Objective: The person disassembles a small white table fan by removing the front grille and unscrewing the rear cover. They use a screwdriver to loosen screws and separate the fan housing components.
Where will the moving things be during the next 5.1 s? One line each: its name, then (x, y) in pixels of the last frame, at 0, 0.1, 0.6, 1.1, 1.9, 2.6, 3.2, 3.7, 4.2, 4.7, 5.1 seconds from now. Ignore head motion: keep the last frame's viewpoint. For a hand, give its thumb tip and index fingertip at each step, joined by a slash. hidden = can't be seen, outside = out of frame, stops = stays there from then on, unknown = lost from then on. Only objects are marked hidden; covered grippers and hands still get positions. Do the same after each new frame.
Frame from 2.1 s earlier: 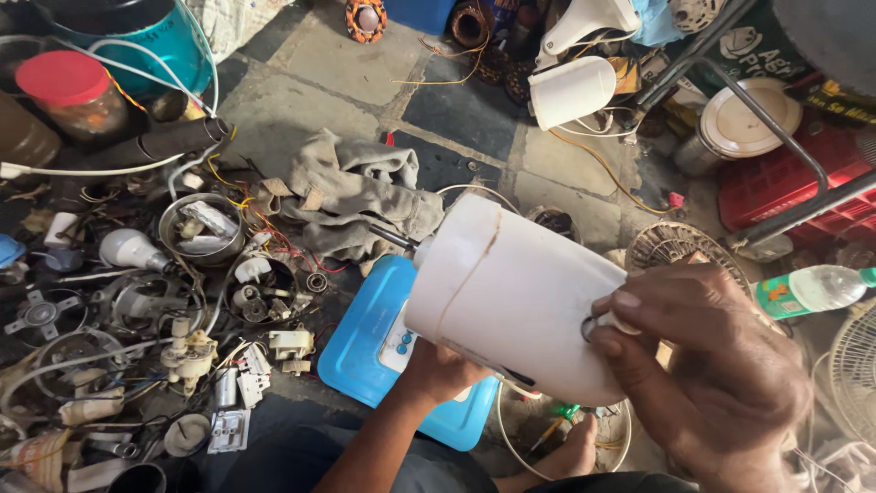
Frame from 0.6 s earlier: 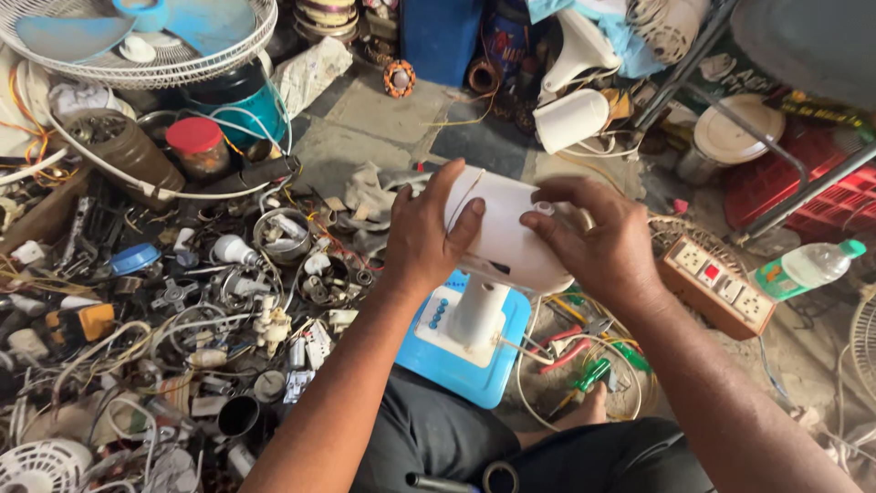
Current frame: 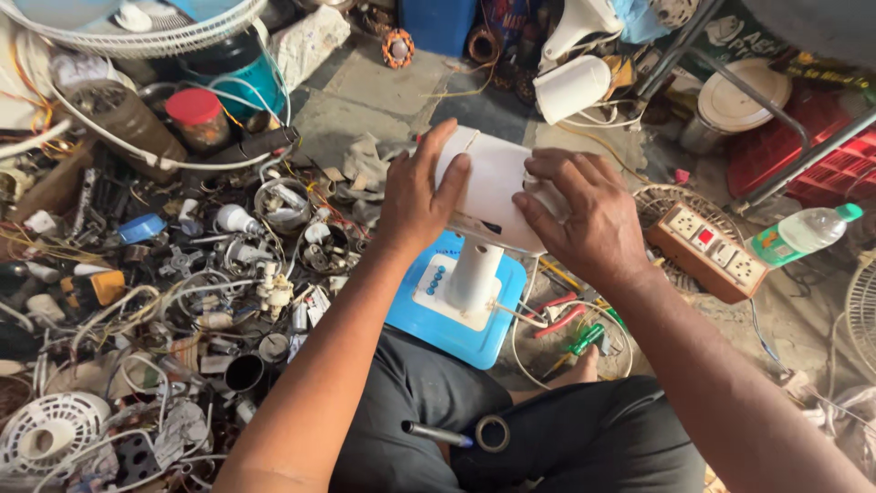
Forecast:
white table fan with blue base: (482, 240) (481, 235) (481, 229) (481, 232) (462, 235) (506, 190) (497, 189) (498, 191) (499, 192) (501, 189) (502, 183)
left hand: (457, 159)/(447, 124) (421, 161)/(417, 133) (396, 161)/(417, 161) (391, 158)/(406, 151) (421, 157)/(444, 151) (532, 206)/(466, 162) (497, 212)/(454, 160) (495, 216)/(453, 163) (505, 225)/(467, 191) (507, 224)/(511, 252) (501, 233)/(489, 231)
right hand: (523, 199)/(536, 166) (533, 200)/(553, 155) (520, 250)/(570, 165) (533, 255)/(577, 174) (441, 259)/(458, 241) (506, 211)/(493, 178) (497, 229)/(509, 204) (498, 227)/(509, 206) (503, 226)/(512, 205) (492, 213)/(503, 195) (483, 201)/(501, 195)

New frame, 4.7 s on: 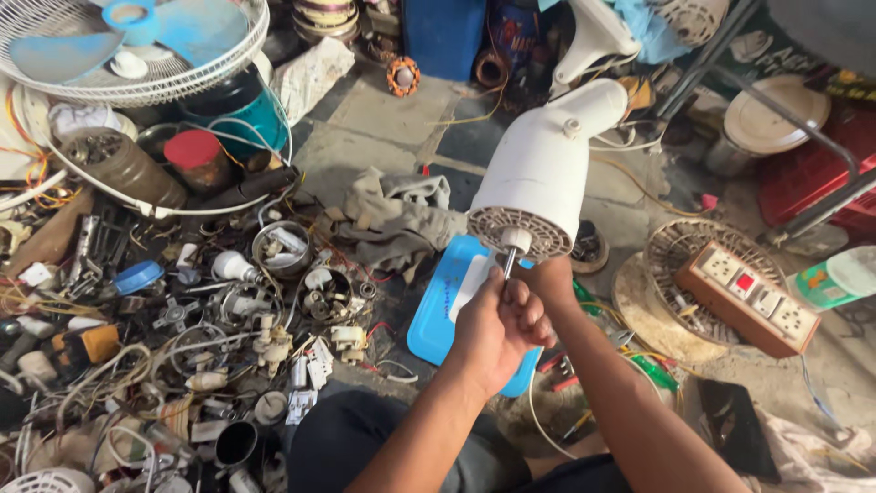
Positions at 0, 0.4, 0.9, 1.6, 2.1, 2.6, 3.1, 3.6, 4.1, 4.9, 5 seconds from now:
white table fan with blue base: (513, 233) (514, 226) (517, 240) (512, 241) (446, 242) (423, 234) (463, 248) (444, 280) (450, 263) (407, 215) (404, 214)
long yellow-shaft screwdriver with green handle: (643, 364) (643, 364) (643, 364) (643, 364) (643, 364) (643, 364) (643, 364) (643, 364) (643, 364) (576, 332) (567, 328)
left hand: (521, 279)/(526, 309) (513, 290)/(500, 287) (430, 326)/(416, 318) (469, 328)/(445, 297) (469, 228)/(407, 161) (396, 196)/(334, 141) (466, 242)/(413, 150) (448, 277)/(390, 192) (405, 236)/(355, 158) (340, 123)/(313, 88) (339, 118)/(305, 92)
right hand: (504, 254)/(515, 234) (494, 241)/(514, 232) (484, 246)/(498, 224) (476, 264)/(491, 230) (441, 282)/(463, 244) (429, 294)/(446, 239) (422, 277)/(459, 244) (421, 290)/(460, 242) (608, 409)/(585, 393) (631, 377)/(634, 358) unknown

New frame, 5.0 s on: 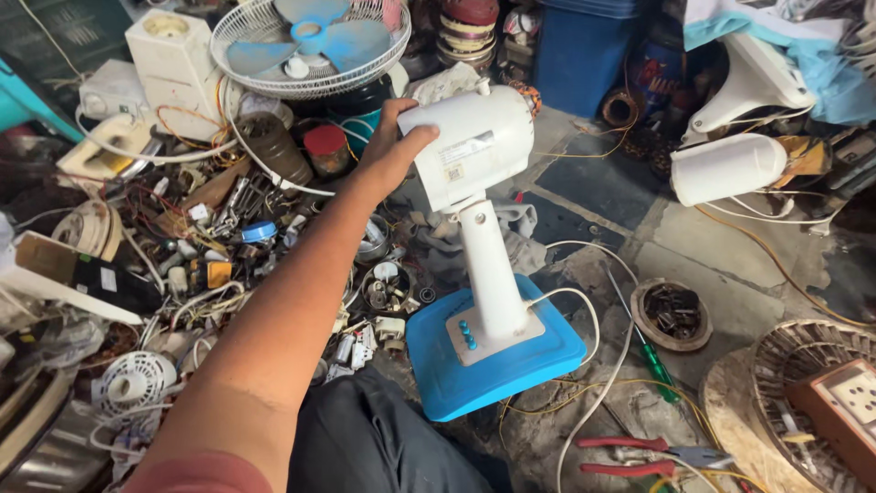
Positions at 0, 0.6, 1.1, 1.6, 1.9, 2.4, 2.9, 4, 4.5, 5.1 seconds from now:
white table fan with blue base: (478, 230) (482, 234) (484, 236) (484, 241) stops
long yellow-shaft screwdriver with green handle: (621, 398) (565, 356) (564, 359) (538, 344) (526, 343) (525, 341) (500, 296) (491, 272) (486, 298) (599, 438)
left hand: (436, 129)/(417, 104) (454, 137)/(419, 111) (459, 139)/(425, 113) (466, 141)/(428, 111) (468, 141)/(429, 111) (467, 141)/(428, 112) (471, 149)/(435, 116) (502, 142)/(452, 104) (503, 154)/(445, 103) unknown

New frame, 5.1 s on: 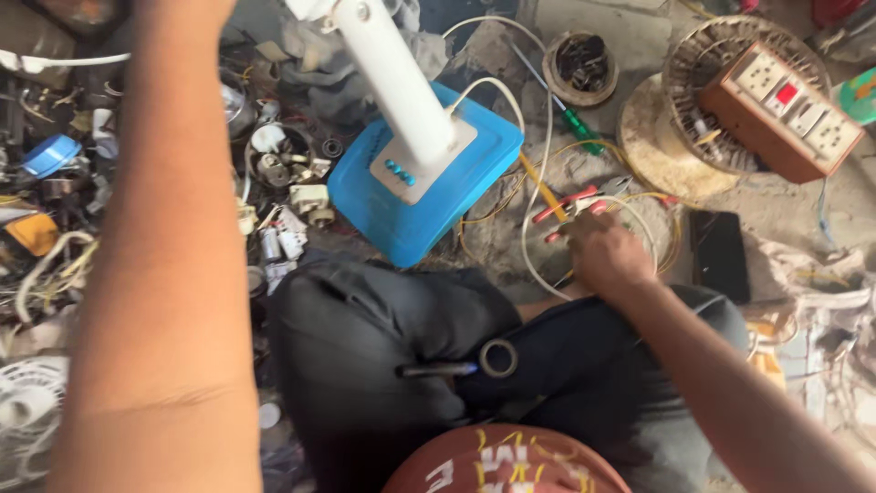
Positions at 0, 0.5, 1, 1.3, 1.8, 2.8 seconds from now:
long yellow-shaft screwdriver with green handle: (553, 203) (525, 231) stops
short screwdriver with green handle: hidden hidden (437, 79) (411, 76) (410, 76) (437, 77)
right hand: (584, 242)/(583, 227) (605, 240)/(586, 216) (469, 113)/(466, 65) (423, 98)/(417, 51) (422, 99)/(417, 53) (427, 82)/(443, 92)

